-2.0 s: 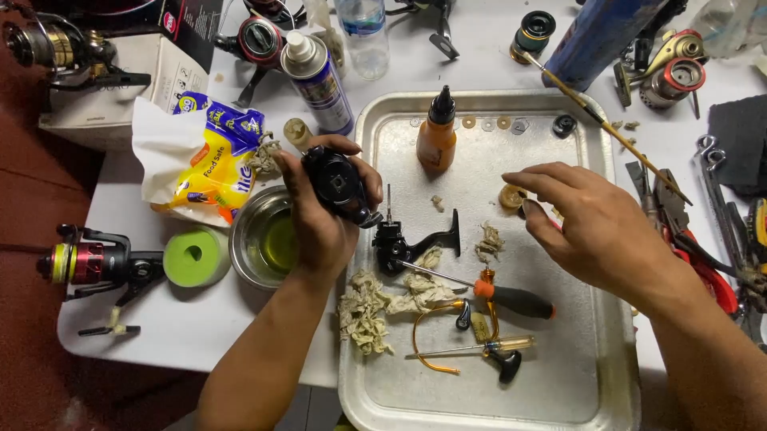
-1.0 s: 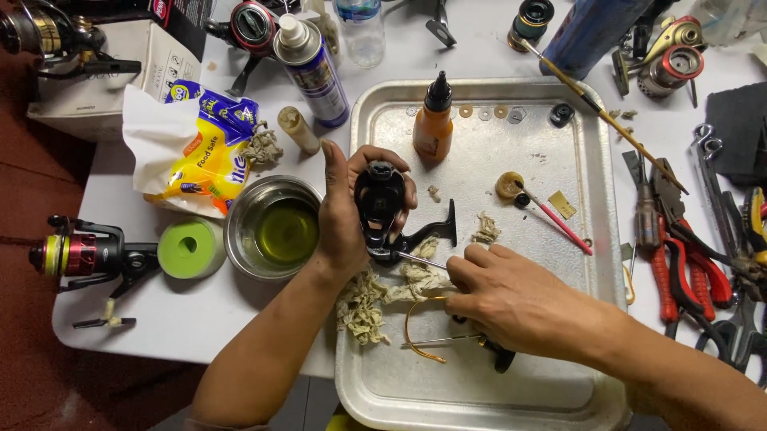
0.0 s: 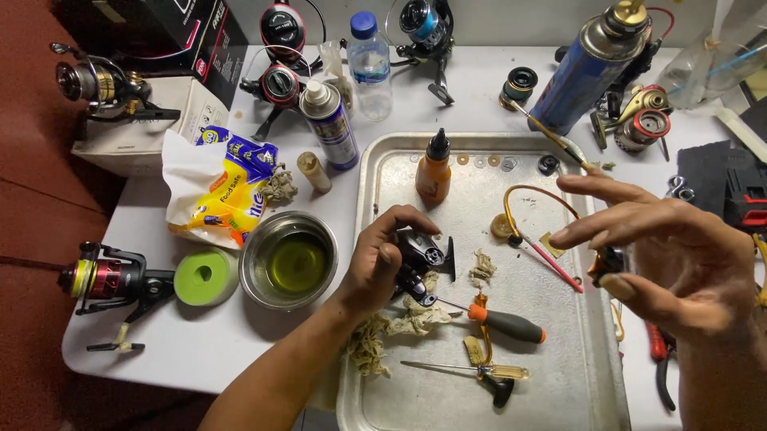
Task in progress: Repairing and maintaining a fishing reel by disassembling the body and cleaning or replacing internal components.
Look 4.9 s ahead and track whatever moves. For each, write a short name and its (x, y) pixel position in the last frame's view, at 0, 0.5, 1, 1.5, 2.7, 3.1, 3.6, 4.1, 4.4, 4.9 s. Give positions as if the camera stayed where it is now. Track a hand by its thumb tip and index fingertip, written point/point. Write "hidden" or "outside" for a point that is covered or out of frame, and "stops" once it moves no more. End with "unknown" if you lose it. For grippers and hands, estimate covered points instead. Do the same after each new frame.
black reel rotor: (415, 256) (431, 273) (440, 288) (440, 291) (449, 302) (449, 304) (460, 304) (462, 305) (464, 308) (452, 326)
gold bail wire with black arm: (523, 188) (497, 283) (534, 326) (513, 321) (511, 320) (510, 317) (521, 303) (515, 307) (519, 302) (520, 335)
left hand: (386, 250)/(431, 232) (462, 297)/(429, 244) (468, 296)/(462, 266) (457, 280)/(459, 263) (464, 295)/(467, 268) (468, 299)/(465, 264) (476, 331)/(472, 279) (478, 334)/(472, 275) (481, 335)/(473, 280) (468, 305)/(472, 265)
right hand: (606, 285)/(602, 248) (520, 258)/(500, 266) (513, 239)/(491, 259) (500, 258)/(483, 255) (494, 272)/(485, 264) (498, 260)/(486, 258) (514, 269)/(506, 267) (518, 285)/(506, 277) (528, 280)/(508, 276) (502, 276)/(494, 271)

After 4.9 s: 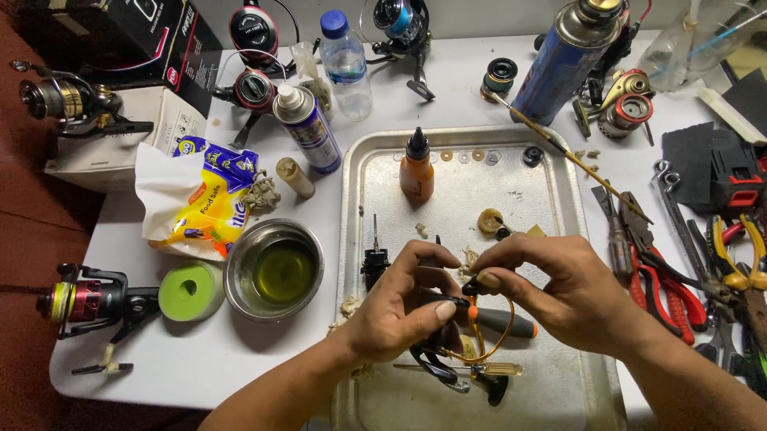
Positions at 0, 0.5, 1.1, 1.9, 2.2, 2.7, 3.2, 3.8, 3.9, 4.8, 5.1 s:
black reel rotor: (436, 332) (435, 335) (433, 329) (434, 328) (436, 329) (433, 332) (430, 335) (440, 303) (440, 302) (435, 312) (434, 321)
gold bail wire with black arm: (501, 340) (505, 351) (497, 359) (497, 343) (498, 344) (497, 347) (487, 344) (475, 251) (478, 244) (458, 229) (454, 236)
left hand: (451, 309)/(454, 268) (450, 302)/(461, 279) (445, 297)/(456, 277) (448, 296)/(464, 266) (450, 298)/(467, 258) (449, 299)/(469, 262) (454, 304)/(471, 259) (460, 322)/(454, 251) (463, 324)/(452, 254) (460, 327)/(444, 291) (464, 333)/(446, 299)
right hand: (484, 278)/(477, 273) (469, 281)/(465, 275) (468, 267)/(465, 275) (469, 279)/(466, 263) (470, 283)/(465, 270) (471, 292)/(471, 279) (469, 310)/(470, 301) (481, 332)/(474, 303) (478, 326)/(475, 300) (490, 337)/(468, 318) (490, 346)/(468, 327)

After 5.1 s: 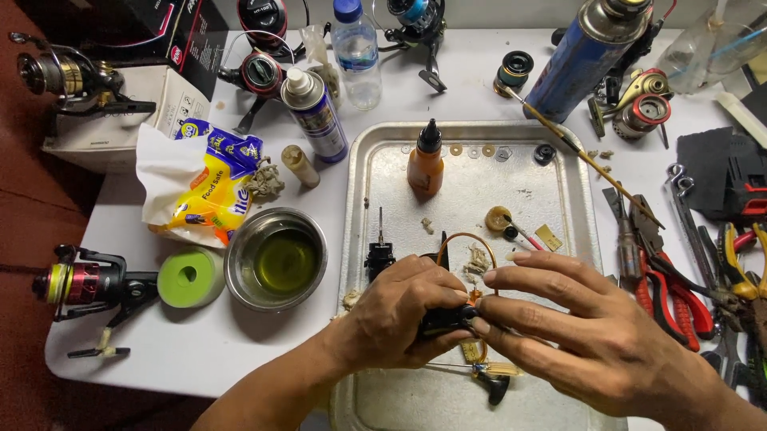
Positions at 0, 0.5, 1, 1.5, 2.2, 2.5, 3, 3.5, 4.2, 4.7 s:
black reel rotor: (443, 321) (443, 325) (436, 319) (428, 314) (426, 303) (428, 308) (428, 319) (428, 301) (431, 306) (433, 308)
gold bail wire with black arm: (469, 235) (459, 252) (455, 249) (457, 253) (468, 261) hidden hidden hidden hidden hidden
left hand: (474, 335)/(457, 299) (473, 341)/(461, 307) (467, 326)/(461, 299) (458, 314)/(456, 298) (451, 295)/(447, 285) (453, 298)/(458, 287) (432, 284)/(446, 288) (454, 286)/(453, 287) (456, 289)/(452, 288) (434, 282)/(445, 276)
right hand: (503, 350)/(480, 329) (507, 349)/(478, 328) (485, 336)/(472, 315) (480, 332)/(462, 305) (470, 320)/(461, 288) (474, 327)/(465, 296) (482, 329)/(462, 294) (458, 310)/(466, 296) (461, 311)/(470, 300) (485, 319)/(467, 297)

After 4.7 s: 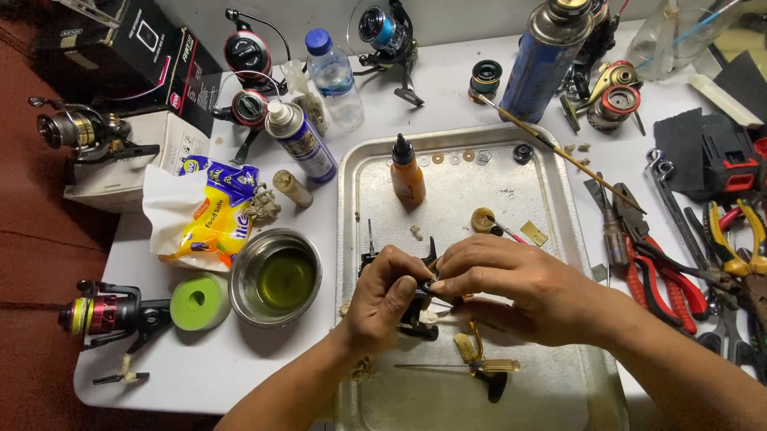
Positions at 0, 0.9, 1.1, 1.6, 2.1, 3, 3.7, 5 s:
black reel rotor: (413, 308) (403, 327) (401, 319) (403, 295) (387, 283) (394, 286) (400, 278) (400, 282)
gold bail wire with black arm: hidden (421, 256) (419, 252) (426, 230) (445, 245) (408, 223) (400, 191) (399, 193)
small pink-handled brush: (512, 235) (512, 235) (512, 235) (512, 235) hidden hidden (506, 231) (511, 191)
left hand: (411, 283)/(424, 277) (431, 329)/(407, 306) (426, 325)/(410, 300) (427, 290)/(409, 276) (401, 285)/(391, 255) (422, 274)/(425, 268) (411, 252)/(410, 248) (408, 254)/(411, 251)
right hand: (455, 313)/(438, 294) (462, 328)/(432, 313) (450, 324)/(435, 302) (443, 297)/(438, 272) (481, 231)/(481, 209) (453, 267)/(460, 271) (508, 247)/(524, 231) (497, 200)/(491, 196)

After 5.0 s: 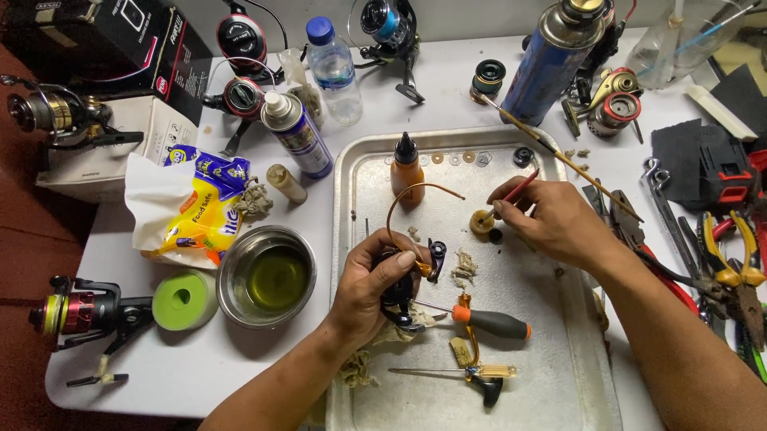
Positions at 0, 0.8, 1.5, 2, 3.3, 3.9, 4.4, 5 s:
gold bail wire with black arm: (401, 193) (418, 207) (430, 219) (426, 210) (429, 217) (427, 215) (401, 192) (401, 193)
small pink-handled brush: (513, 194) (537, 234) (532, 255) (530, 261) (524, 263) (541, 271) (523, 214) (509, 201)
left hand: (408, 256)/(411, 253) (423, 268)/(426, 265) (432, 276)/(435, 271) (425, 272)/(428, 268) (429, 276)/(432, 274) (427, 274)/(428, 271) (408, 255)/(407, 251) (408, 254)/(407, 252)
right hand: (498, 202)/(492, 199) (504, 248)/(492, 237) (493, 267)/(492, 264) (490, 267)/(481, 260) (483, 274)/(484, 268) (502, 278)/(488, 272) (505, 234)/(498, 219) (490, 214)/(491, 207)

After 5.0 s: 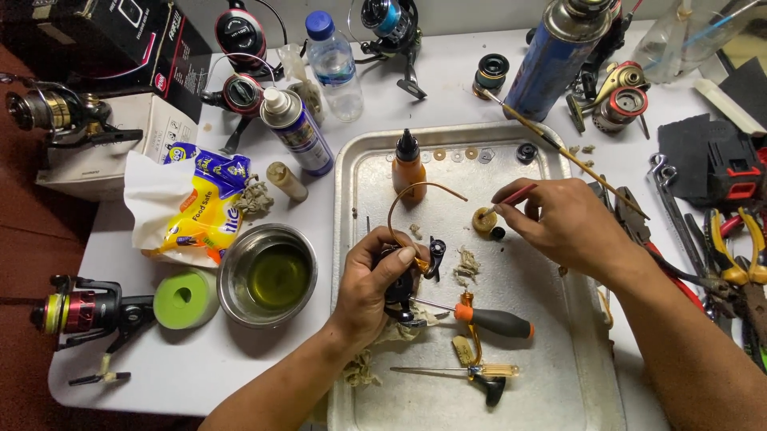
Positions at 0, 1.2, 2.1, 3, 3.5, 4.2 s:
black reel rotor: (399, 284) (402, 290) (404, 292) (406, 295) (406, 295) (411, 314)
gold bail wire with black arm: (403, 192) (423, 208) (426, 211) (434, 220) (433, 219) (383, 348)
small pink-handled brush: (513, 199) (530, 261) (539, 271) (517, 290) (526, 289) (572, 290)
left hand: (410, 253)/(409, 251) (426, 267)/(429, 263) (427, 269)/(427, 266) (436, 275)/(439, 272) (435, 274)/(437, 270) (431, 296)/(431, 292)
right hand: (494, 212)/(495, 205) (496, 269)/(488, 258) (501, 275)/(488, 265) (483, 295)/(482, 279) (488, 292)/(479, 282) (525, 306)/(508, 300)

